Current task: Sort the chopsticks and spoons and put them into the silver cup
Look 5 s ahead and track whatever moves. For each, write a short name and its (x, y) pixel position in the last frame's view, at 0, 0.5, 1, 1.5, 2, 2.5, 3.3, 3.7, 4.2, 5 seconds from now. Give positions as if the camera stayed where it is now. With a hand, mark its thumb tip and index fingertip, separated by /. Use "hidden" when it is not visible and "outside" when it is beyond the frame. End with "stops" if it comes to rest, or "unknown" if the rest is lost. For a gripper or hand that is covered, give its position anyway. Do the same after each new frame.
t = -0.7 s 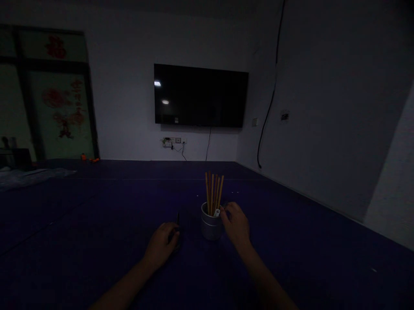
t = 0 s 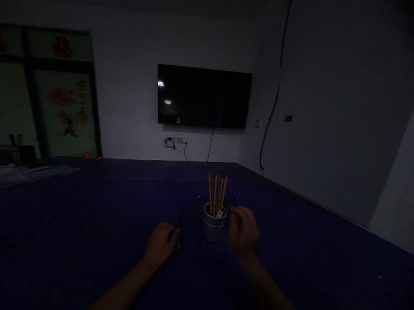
metal spoon: (179, 230) (179, 230) (178, 232) (179, 226) (177, 218) (203, 225) (227, 214) (226, 212) (223, 210) hidden
left hand: (179, 229)/(176, 239) (175, 224)/(175, 235) (176, 225)/(175, 238) (181, 228)/(176, 242) (180, 227)/(177, 237) (184, 235)/(184, 236) (182, 231)/(182, 224) (182, 232)/(183, 226) stops
right hand: (233, 216)/(227, 211) (179, 259)/(177, 253) (181, 252)/(179, 255) (179, 253)/(179, 259) (177, 249)/(178, 243) (198, 226)/(193, 224) (227, 211)/(221, 213) (223, 210)/(218, 214) (218, 211)/(214, 212) (239, 213)/(243, 199)

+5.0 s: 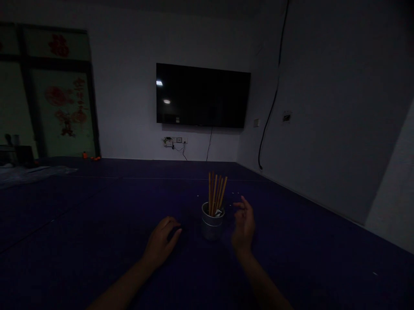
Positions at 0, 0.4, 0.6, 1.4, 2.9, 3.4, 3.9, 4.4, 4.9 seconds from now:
silver cup: (212, 221) (212, 222) (213, 222) (253, 210) (255, 214) stops
bunch of wooden chopsticks: (216, 195) (216, 195) (216, 195) (266, 191) (269, 193) stops
white ceramic spoon: (218, 213) (218, 213) (218, 214) (250, 204) stops
left hand: (181, 232)/(182, 228) (181, 232)/(183, 229) (182, 233)/(183, 231) (184, 235)/(183, 238) (184, 239)/(187, 227) (184, 242)/(188, 244) (185, 243)/(182, 247) (190, 249)/(179, 250) (186, 239)/(179, 250)
right hand: (237, 212)/(241, 198) (208, 232)/(214, 209) (207, 233)/(212, 213) (241, 211)/(256, 208) (207, 220)/(204, 212) (182, 246)/(181, 248) (180, 247)/(181, 251) (178, 251)/(178, 255) (191, 233)/(187, 232)

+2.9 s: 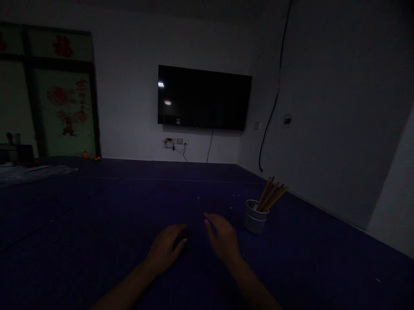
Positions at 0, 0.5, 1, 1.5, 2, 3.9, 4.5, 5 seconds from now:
silver cup: (256, 217) (256, 217) (256, 217) (256, 217) (256, 217) (229, 210) (185, 231) (159, 222)
bunch of wooden chopsticks: (270, 196) (270, 196) (270, 196) (270, 196) (270, 196) (238, 188) (187, 204) (158, 197)
white ceramic spoon: (255, 207) (255, 207) (255, 207) (255, 207) (255, 207) (230, 203) (190, 229) (166, 214)
left hand: (185, 241)/(188, 229) (184, 244)/(188, 246) (186, 246)/(182, 249) (190, 252)/(179, 253) (186, 241)/(179, 252) (186, 238)/(183, 237) (192, 248)/(183, 218) unknown
right hand: (207, 222)/(205, 214) (183, 248)/(182, 250) (180, 250)/(181, 253) (178, 254)/(178, 257) (191, 236)/(187, 234) (223, 213)/(234, 204) (182, 246)/(192, 218) (187, 240)/(194, 214)

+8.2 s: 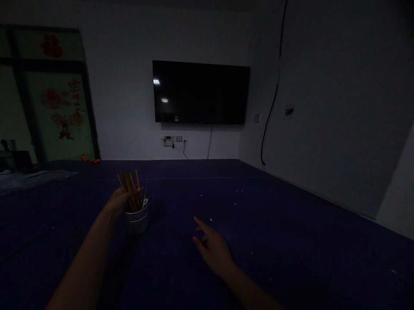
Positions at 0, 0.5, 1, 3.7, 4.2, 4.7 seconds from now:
bunch of wooden chopsticks: (132, 192) (133, 192) (131, 190) hidden (111, 228) (111, 228)

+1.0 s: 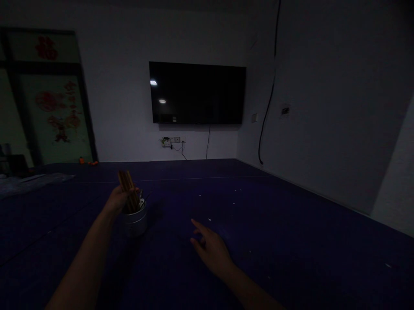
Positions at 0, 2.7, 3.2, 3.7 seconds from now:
bunch of wooden chopsticks: (129, 192) hidden (110, 230) (110, 230)

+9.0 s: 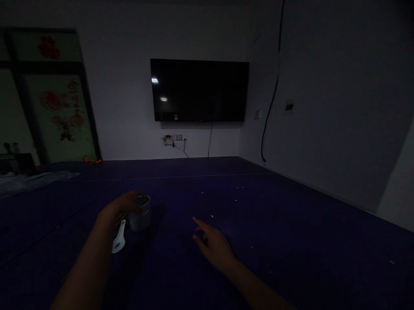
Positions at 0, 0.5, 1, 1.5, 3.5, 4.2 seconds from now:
bunch of wooden chopsticks: hidden (79, 265) (79, 265) (79, 265) hidden (97, 244)
left hand: (140, 212)/(143, 198) (147, 203)/(145, 193) (154, 190)/(144, 175) (201, 228)/(202, 234) unknown
right hand: (195, 238)/(192, 218) (195, 237)/(192, 218) (200, 229)/(197, 215) (210, 219)/(213, 233) (205, 226)/(209, 238) (206, 226)/(210, 238)

